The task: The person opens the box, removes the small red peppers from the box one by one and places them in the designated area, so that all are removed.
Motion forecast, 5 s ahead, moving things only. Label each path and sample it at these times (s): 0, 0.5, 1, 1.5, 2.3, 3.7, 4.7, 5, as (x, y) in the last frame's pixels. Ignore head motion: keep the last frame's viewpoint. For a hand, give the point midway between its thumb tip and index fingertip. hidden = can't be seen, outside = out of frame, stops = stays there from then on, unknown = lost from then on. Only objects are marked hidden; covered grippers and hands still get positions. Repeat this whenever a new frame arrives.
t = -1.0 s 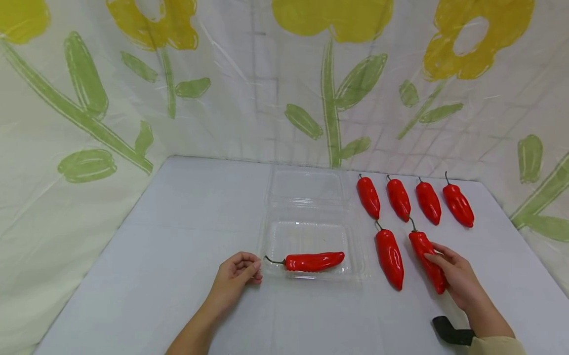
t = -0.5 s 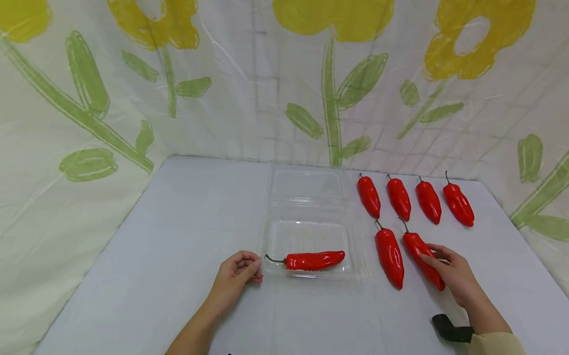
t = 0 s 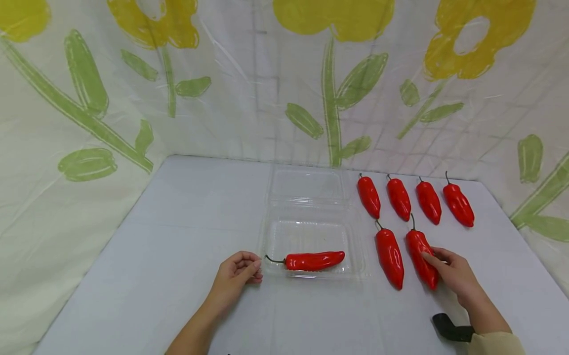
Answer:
red pepper: (421, 258) (421, 258) (421, 257) (416, 236) stops
right hand: (424, 250) (426, 249) (425, 248) (430, 246) (409, 245) (377, 231) (336, 229) (325, 232)

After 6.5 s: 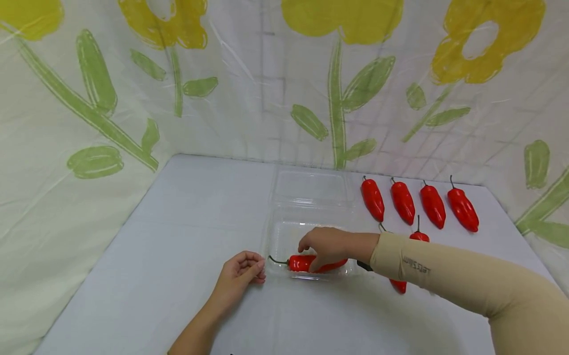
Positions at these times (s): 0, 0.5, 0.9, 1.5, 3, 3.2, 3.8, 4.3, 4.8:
red pepper: (317, 263) (313, 262) (312, 261) (312, 259) (330, 243) (336, 240) (360, 236) (387, 238) (406, 239)
right hand: (301, 264) (298, 267) (297, 266) (294, 262) (317, 239) (324, 235) (350, 229) (379, 228) (399, 229)

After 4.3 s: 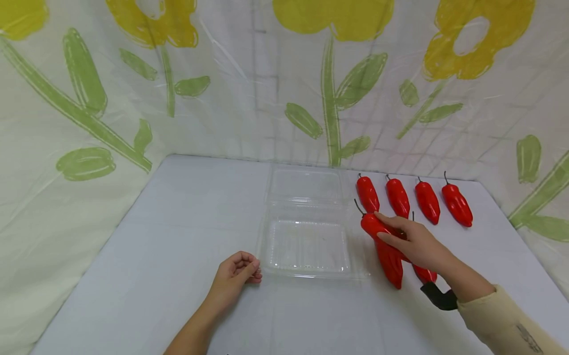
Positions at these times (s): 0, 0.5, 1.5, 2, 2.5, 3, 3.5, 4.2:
red pepper: (382, 235) (401, 236) (435, 245) (450, 248) (459, 254) (456, 259) (453, 256) hidden
right hand: (374, 226) (394, 226) (426, 230) (441, 232) (453, 237) (449, 243) (446, 243) unknown

